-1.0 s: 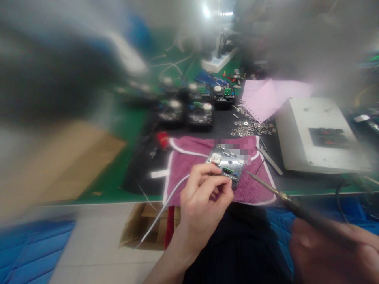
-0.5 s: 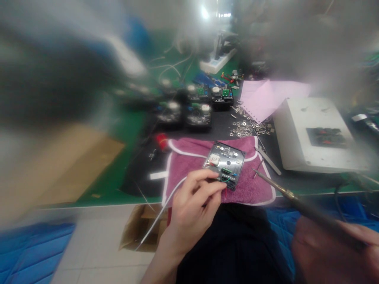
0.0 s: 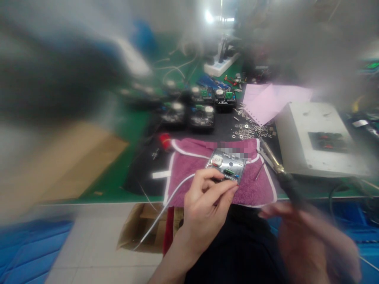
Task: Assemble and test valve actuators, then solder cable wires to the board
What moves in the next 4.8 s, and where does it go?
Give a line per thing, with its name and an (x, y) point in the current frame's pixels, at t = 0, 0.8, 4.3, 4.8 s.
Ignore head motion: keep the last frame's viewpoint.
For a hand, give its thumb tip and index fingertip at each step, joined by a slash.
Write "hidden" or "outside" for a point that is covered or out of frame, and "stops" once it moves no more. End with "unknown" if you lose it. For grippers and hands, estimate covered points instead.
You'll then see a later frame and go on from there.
soldering iron with black handle: (291, 189) (263, 187) hidden hidden
right hand: (292, 234)/(294, 214) (241, 211)/(248, 191) unknown

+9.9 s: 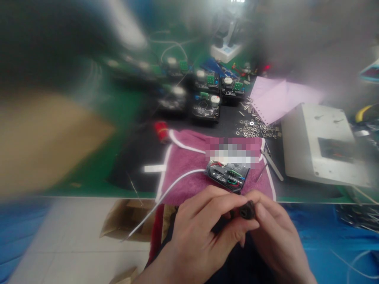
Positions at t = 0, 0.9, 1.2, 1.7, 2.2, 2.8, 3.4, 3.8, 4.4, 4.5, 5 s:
black square valve actuator with white cable: (229, 167) (198, 149) (188, 143) (228, 172) stops
small black plastic shaft: (247, 211) (261, 157) (253, 152) (277, 165) (261, 168) (255, 168) (237, 168) (233, 168) stops
right hand: (253, 207)/(242, 215) (261, 166)/(265, 156) (257, 162)/(257, 153) (286, 165)/(269, 166) (268, 176)/(266, 162) (266, 169)/(260, 162) (240, 175)/(241, 168) (240, 178)/(237, 169) (241, 174)/(236, 164) (240, 175)/(234, 164) (246, 177)/(235, 169)

